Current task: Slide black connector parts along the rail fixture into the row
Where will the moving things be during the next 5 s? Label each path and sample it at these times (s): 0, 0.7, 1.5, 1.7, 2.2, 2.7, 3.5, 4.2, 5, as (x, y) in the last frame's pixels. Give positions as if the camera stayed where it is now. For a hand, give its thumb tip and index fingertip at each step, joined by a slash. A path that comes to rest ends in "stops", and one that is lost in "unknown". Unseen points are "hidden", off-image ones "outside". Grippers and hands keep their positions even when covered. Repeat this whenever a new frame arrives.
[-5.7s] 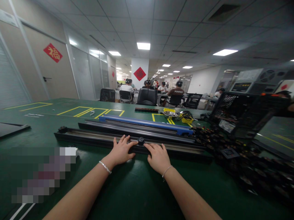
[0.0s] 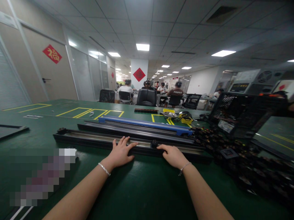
small black connector: (154, 144) (157, 144) (157, 144) (159, 144) (160, 144) (161, 144) (163, 144) (165, 144) (168, 145)
right hand: (165, 152)/(157, 149) (166, 151)/(159, 149) (156, 144)/(155, 140) (156, 144)/(158, 140) (158, 145)/(158, 142) (158, 145)/(159, 142) (160, 145)/(160, 142) (162, 146)/(162, 143) (165, 146)/(165, 143)

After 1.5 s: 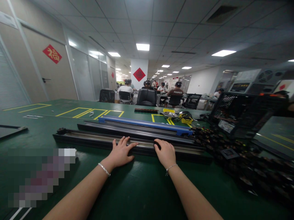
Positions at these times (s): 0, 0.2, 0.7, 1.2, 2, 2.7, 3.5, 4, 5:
small black connector: (157, 144) (159, 144) (160, 144) (161, 144) (163, 145) (166, 144) (168, 145) (169, 145) (172, 145)
right hand: (156, 144)/(155, 141) (156, 145)/(158, 140) (158, 145)/(158, 142) (158, 145)/(159, 142) (160, 145)/(160, 142) (162, 146)/(163, 143) (165, 146)/(165, 143) (166, 146)/(166, 143) (169, 146)/(169, 144)

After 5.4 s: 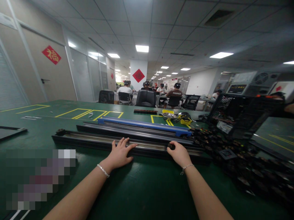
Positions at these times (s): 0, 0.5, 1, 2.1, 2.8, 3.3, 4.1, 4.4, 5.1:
small black connector: (172, 146) (171, 146) (174, 146) (179, 146) (187, 148) (190, 148) (197, 149) (200, 149) (200, 149)
right hand: (168, 148)/(169, 145) (168, 146)/(170, 146) (171, 147)/(173, 148) (176, 148)/(180, 146) (183, 149)/(186, 147) (186, 149)/(190, 147) (192, 149)/(197, 147) (195, 150)/(200, 147) (195, 150)/(200, 147)

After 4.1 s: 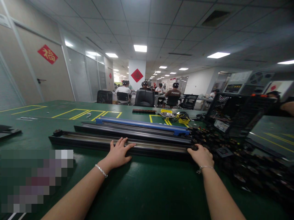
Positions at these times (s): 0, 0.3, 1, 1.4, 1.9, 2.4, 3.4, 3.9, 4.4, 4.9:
small black connector: (195, 147) (198, 148) (198, 148) (200, 148) (203, 148) (207, 149) (230, 155) hidden hidden hidden
right hand: (190, 148)/(195, 145) (192, 148)/(198, 145) (193, 148)/(197, 146) (196, 149)/(199, 146) (198, 149)/(202, 146) (202, 150)/(205, 147) (226, 155)/(230, 151) (221, 158)/(219, 147) (219, 152)/(220, 146) (194, 148)/(191, 146)

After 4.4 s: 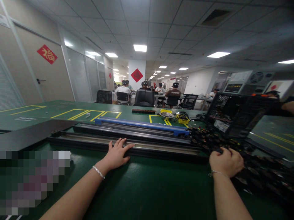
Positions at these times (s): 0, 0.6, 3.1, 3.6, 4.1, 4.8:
small black connector: (56, 134) (56, 134) hidden hidden (70, 131) (69, 133)
left hand: (127, 158)/(133, 144) (115, 139)/(115, 131) unknown
right hand: (219, 152)/(220, 146) (193, 149)/(190, 146) stops

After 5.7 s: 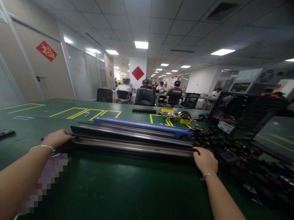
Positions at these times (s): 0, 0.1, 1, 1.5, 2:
small black connector: (68, 135) (69, 135) (74, 135) (77, 136) (79, 136)
left hand: (75, 136)/(67, 138) (75, 136)/(67, 138) (79, 137)/(73, 138) (81, 138)/(75, 139) (83, 138)/(77, 140)

